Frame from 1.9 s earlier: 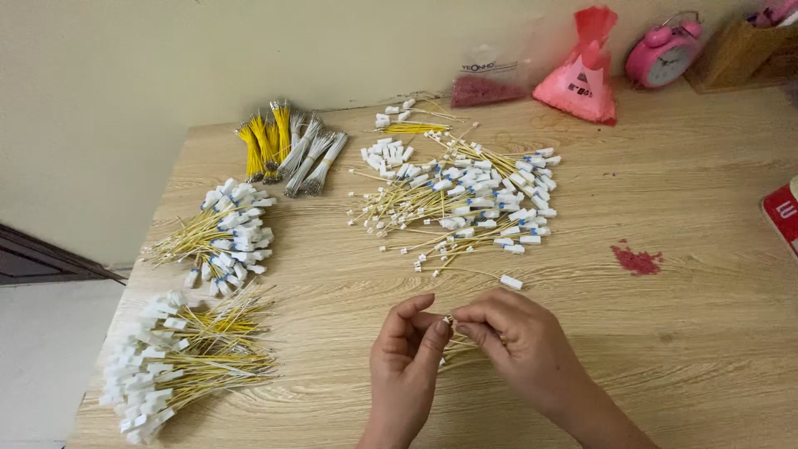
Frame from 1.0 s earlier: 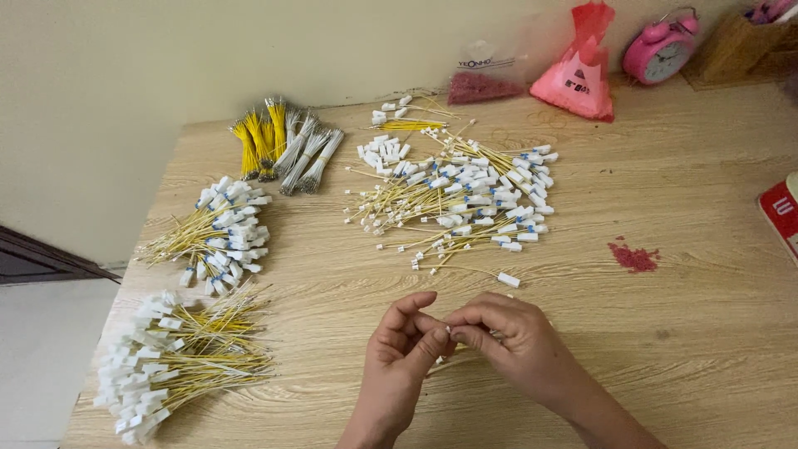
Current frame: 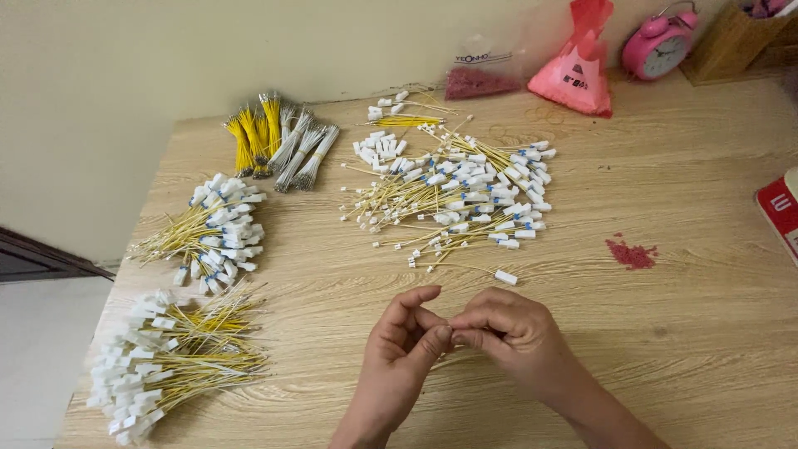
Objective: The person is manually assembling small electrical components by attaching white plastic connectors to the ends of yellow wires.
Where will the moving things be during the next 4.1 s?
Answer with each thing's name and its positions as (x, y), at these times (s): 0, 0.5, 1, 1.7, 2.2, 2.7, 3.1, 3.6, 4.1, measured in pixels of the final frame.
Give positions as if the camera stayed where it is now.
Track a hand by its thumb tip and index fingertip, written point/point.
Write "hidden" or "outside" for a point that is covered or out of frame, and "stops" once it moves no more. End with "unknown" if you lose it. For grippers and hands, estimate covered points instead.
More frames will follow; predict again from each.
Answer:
yellow wire with white connectors: (473, 266) (473, 266) (473, 266) (473, 266) (473, 266) (487, 262) (487, 287) (487, 293) (469, 293)
left hand: (446, 331)/(439, 293) (441, 334)/(433, 294) (443, 336)/(436, 299) (442, 344)/(434, 303) (406, 292)/(406, 278) (407, 271)/(404, 267) (412, 310)/(408, 303) (419, 319)/(415, 309) (421, 309)/(423, 303)
right hand: (458, 336)/(456, 328) (462, 340)/(452, 330) (460, 342)/(456, 329) (457, 344)/(449, 340) (453, 334)/(444, 322) (691, 263)/(694, 255) (663, 257)/(671, 258) (678, 261)/(687, 263) (585, 281)/(580, 275)

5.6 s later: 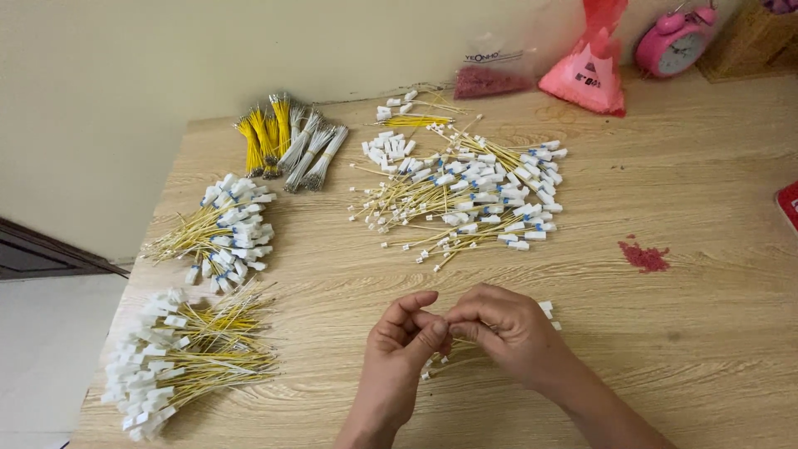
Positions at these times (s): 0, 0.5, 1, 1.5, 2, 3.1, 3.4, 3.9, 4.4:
yellow wire with white connectors: hidden hidden hidden (470, 249) (452, 262) (473, 302) (476, 304) (485, 318) (489, 330)
left hand: (441, 326)/(435, 298) (436, 331)/(431, 297) (434, 268)/(428, 251) (430, 263)/(424, 258) (420, 281)/(411, 272) (424, 318)/(430, 310) (426, 316)/(425, 300) (440, 326)/(433, 302) (447, 335)/(441, 309)
right hand: (454, 327)/(450, 320) (449, 335)/(442, 326) (497, 334)/(496, 325) (696, 267)/(697, 259) (683, 263)/(689, 268) (525, 321)/(524, 319) (459, 323)/(450, 312) (460, 328)/(454, 316) (460, 338)/(459, 329)

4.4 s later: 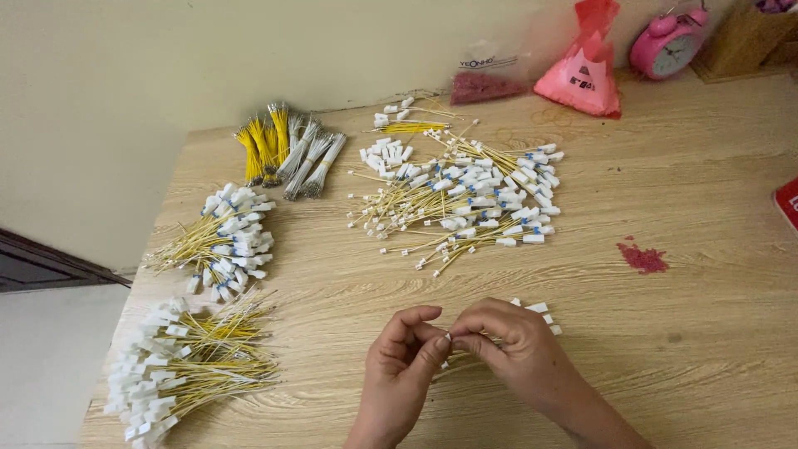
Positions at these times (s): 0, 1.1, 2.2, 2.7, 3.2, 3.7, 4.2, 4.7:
yellow wire with white connectors: hidden hidden (429, 277) (473, 316) (479, 304) (481, 323) (467, 311) (463, 302)
left hand: (445, 340)/(439, 314) (428, 334)/(427, 319) (384, 299)/(386, 289) (427, 314)/(430, 304) (434, 319)/(437, 305) (450, 332)/(444, 306) (452, 333)/(446, 301) (448, 333)/(440, 294)
right hand: (458, 342)/(457, 334) (480, 315)/(469, 307) (640, 281)/(647, 278) (574, 291)/(573, 290) (468, 331)/(457, 320) (465, 335)/(456, 322) stops

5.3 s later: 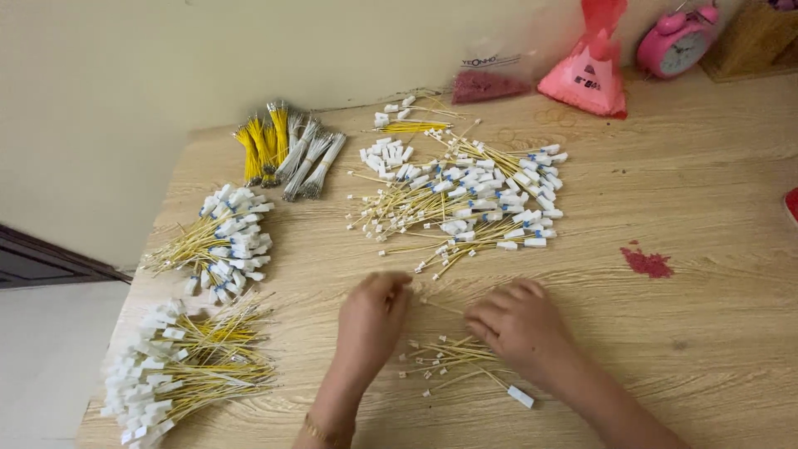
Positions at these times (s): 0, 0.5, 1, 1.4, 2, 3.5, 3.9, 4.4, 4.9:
yellow wire with white connectors: hidden (478, 239) (457, 266) (450, 270) (451, 267) (435, 311) (453, 319) (473, 331) (476, 339)
left hand: (404, 295)/(406, 286) (444, 248)/(438, 239) (410, 298)/(407, 289) (405, 299)/(403, 290) (399, 297)/(401, 286) (381, 310)/(372, 297) (411, 322)/(403, 304) (429, 331)/(424, 309) (435, 342)/(427, 313)
right hand: (469, 328)/(468, 316) (683, 291)/(686, 283) (685, 301)/(686, 290) (658, 304)/(664, 301) (617, 297)/(613, 292) (431, 325)/(426, 314) (428, 332)/(425, 318) (445, 336)/(442, 328) (457, 344)/(447, 339)

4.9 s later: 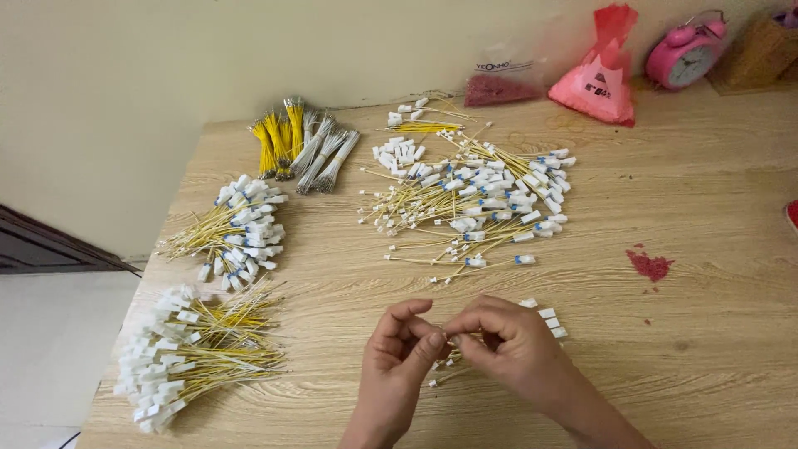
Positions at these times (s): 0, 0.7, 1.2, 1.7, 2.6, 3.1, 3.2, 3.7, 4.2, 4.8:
yellow wire with white connectors: (435, 263) (435, 263) (435, 263) (446, 266) (499, 320) (512, 323) (513, 323) (501, 330) (495, 353) (497, 363)
left hand: (439, 337)/(432, 309) (387, 278)/(387, 261) (397, 263)/(393, 258) (396, 263)/(394, 258) (448, 318)/(450, 308) (446, 315)/(439, 299) (448, 316)/(443, 300) (447, 320)/(443, 303) stops
right hand: (461, 339)/(451, 334) (674, 335)/(678, 325) (654, 325)/(662, 323) (616, 318)/(611, 305) (478, 323)/(476, 314) (473, 324)/(472, 312) (472, 323)/(471, 311) (469, 329)/(468, 315) (470, 331)/(468, 319) (476, 336)/(471, 321)

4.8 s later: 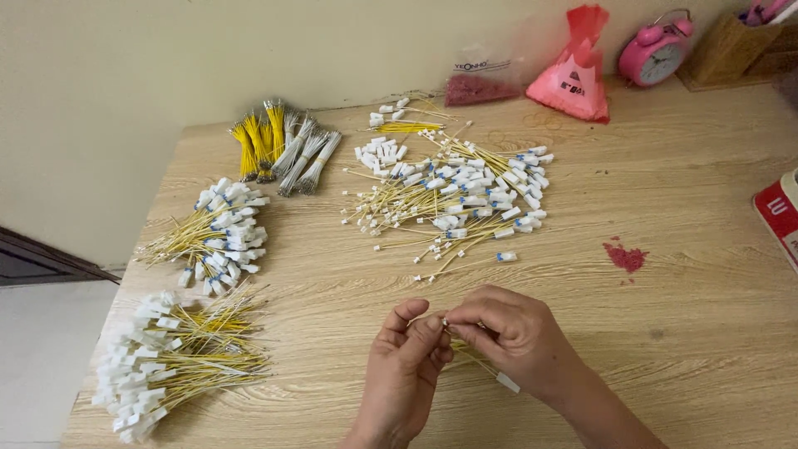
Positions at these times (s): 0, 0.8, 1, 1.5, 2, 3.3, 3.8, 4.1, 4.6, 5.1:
yellow wire with white connectors: (468, 264) (468, 264) (468, 264) (468, 264) (477, 289) (474, 314) (486, 321) (484, 331) (483, 334) (471, 336)
left hand: (429, 321)/(424, 304) (420, 325)/(416, 313) (413, 315)/(411, 303) (418, 286)/(415, 279) (422, 307)/(419, 296) (435, 331)/(426, 305) (435, 335)/(427, 305) (437, 338)/(430, 306) (436, 338)/(427, 305) (423, 347)/(419, 317)
right hand: (457, 332)/(452, 317) (443, 334)/(436, 322) (455, 326)/(449, 313) (673, 299)/(675, 287) (626, 291)/(634, 285) (454, 334)/(449, 323) (452, 340)/(448, 329) (451, 341)/(446, 330) (449, 346)/(443, 335) (436, 348)/(431, 338)

